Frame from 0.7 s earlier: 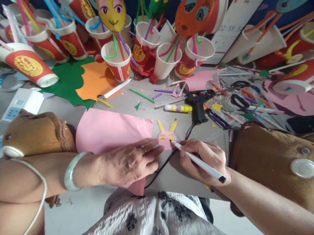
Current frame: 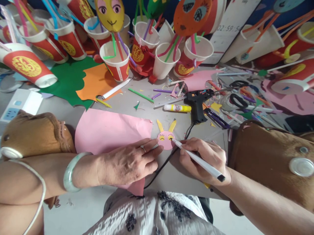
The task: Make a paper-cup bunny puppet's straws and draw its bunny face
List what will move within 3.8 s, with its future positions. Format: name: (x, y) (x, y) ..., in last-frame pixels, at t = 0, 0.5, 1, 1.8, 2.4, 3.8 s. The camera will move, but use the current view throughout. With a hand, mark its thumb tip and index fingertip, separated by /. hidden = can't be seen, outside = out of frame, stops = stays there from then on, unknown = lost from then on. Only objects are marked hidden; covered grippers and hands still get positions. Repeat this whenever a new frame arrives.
white marker pen with black end: (198, 160) (200, 161) (192, 166) (188, 163) (186, 162) (202, 163)
right hand: (182, 148)/(185, 151) (183, 149)/(187, 153) (178, 155)/(178, 156) (174, 152)/(175, 154) (174, 151)/(174, 154) (184, 150)/(186, 153)

